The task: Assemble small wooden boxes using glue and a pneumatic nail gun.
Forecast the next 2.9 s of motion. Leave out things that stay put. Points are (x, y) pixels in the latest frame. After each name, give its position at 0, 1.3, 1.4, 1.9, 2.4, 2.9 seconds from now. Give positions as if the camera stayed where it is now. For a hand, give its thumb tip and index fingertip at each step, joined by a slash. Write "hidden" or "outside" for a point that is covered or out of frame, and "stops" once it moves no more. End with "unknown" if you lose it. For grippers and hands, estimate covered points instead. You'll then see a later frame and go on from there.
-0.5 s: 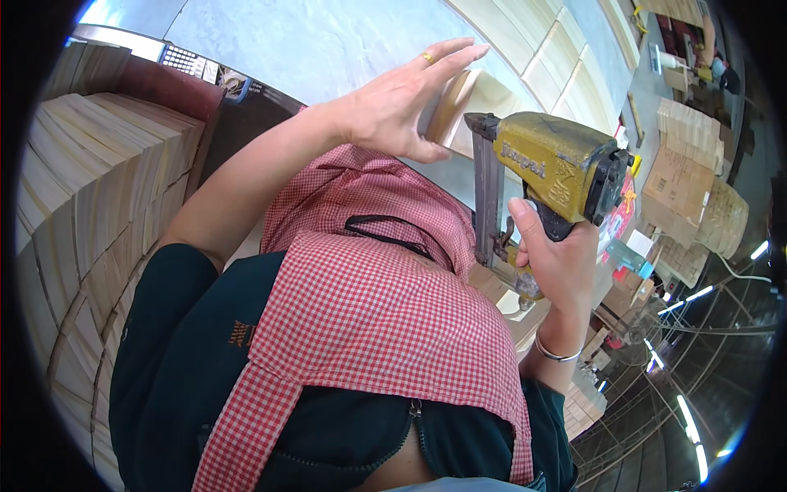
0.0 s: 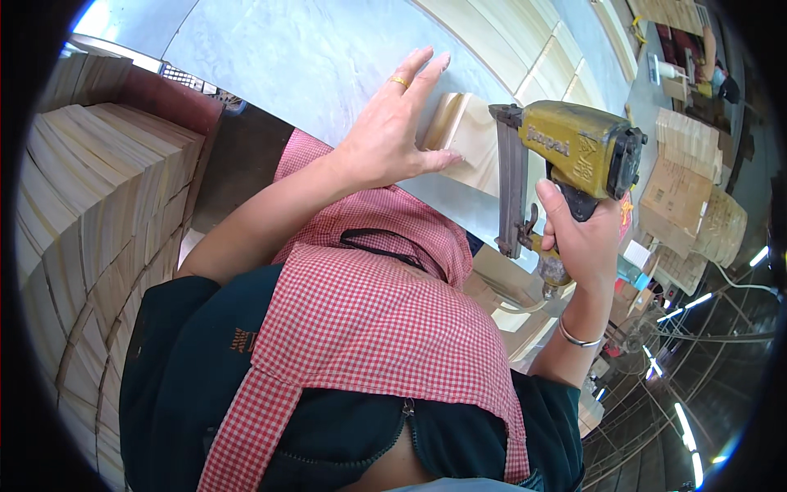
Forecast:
small wooden box: (470, 140) (495, 159) (496, 158) (566, 134) (531, 72) (543, 122)
yellow pneumatic nail gun: (566, 166) (590, 197) (590, 198) (595, 258) (579, 294) (579, 294)
left hand: (452, 153)/(444, 60) (477, 182)/(506, 149) (475, 181)/(504, 148) (533, 138)/(528, 111) (508, 36)/(544, 51) (500, 60)/(550, 71)
right hand: (543, 186)/(552, 181) (573, 210)/(573, 214) (573, 209)/(571, 214) (574, 265)/(587, 263) (572, 230)/(574, 216) (574, 191)/(556, 191)

